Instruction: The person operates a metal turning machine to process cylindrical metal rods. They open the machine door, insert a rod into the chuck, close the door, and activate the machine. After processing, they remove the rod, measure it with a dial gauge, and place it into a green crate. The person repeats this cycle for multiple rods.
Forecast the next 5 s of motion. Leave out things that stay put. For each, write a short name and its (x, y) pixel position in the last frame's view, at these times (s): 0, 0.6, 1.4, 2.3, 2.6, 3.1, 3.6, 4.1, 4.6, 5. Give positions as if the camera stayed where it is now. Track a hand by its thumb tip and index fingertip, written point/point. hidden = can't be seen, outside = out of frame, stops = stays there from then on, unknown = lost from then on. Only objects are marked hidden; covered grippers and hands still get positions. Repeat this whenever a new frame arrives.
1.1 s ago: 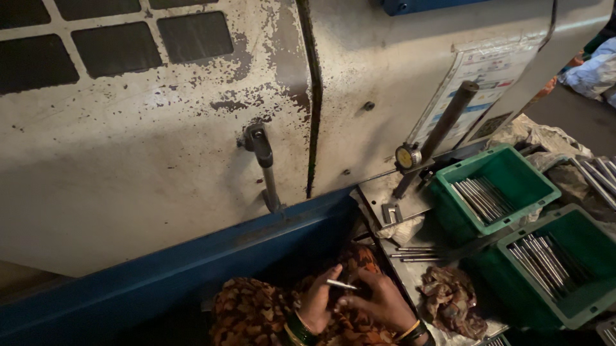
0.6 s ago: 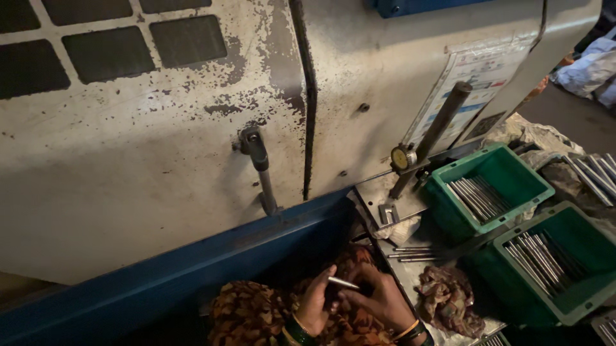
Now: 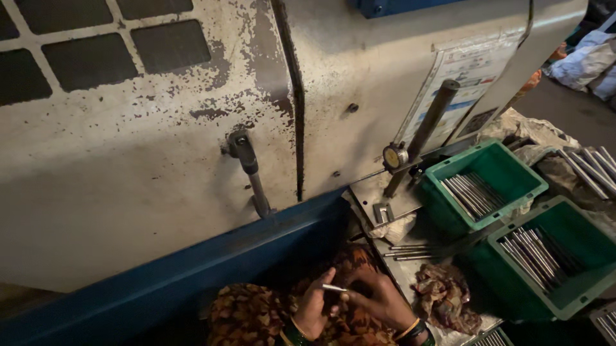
short shiny metal rod: (335, 288) (355, 287) (420, 230) (395, 222) (386, 214) (396, 212) (406, 212) (392, 256) (361, 269) (365, 275)
small flat metal snap gauge: (358, 287) (345, 284) (398, 233) (404, 212) (403, 208) (405, 209) (407, 210) stops
left hand: (331, 270)/(342, 282) (329, 270)/(340, 276) (333, 279)/(345, 281) (334, 281)/(345, 288) (329, 281)/(341, 286) (327, 283)/(339, 289) (331, 286)/(342, 292) (347, 276)/(362, 265) (363, 275)/(366, 267) (367, 282)/(369, 268)
right hand: (344, 298)/(348, 286) (343, 298)/(347, 283) (407, 235)/(403, 240) (393, 229)/(401, 229) (387, 223)/(389, 213) (396, 219)/(399, 212) (401, 220)/(406, 216) (373, 256)/(370, 244) (352, 273)/(347, 256) (357, 277)/(351, 258)

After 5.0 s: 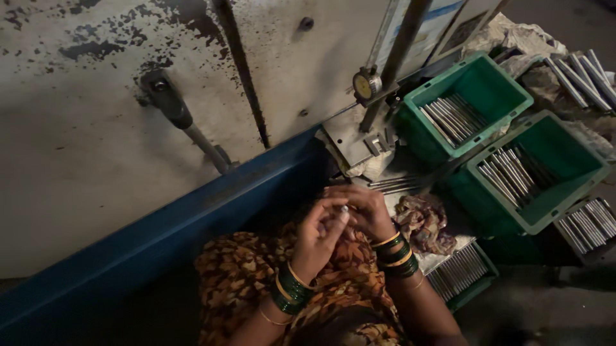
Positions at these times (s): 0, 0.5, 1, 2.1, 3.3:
short shiny metal rod: (344, 210) (345, 211) (348, 209) (352, 209) (432, 125)
left hand: (345, 217)/(347, 203) (343, 221)/(346, 205) (332, 212)/(335, 212) (316, 206)/(330, 207) (326, 222)/(327, 223)
right hand: (336, 212)/(329, 195) (338, 216)/(333, 201) (339, 214)/(336, 197) (341, 215)/(338, 200) (431, 124)/(430, 122)

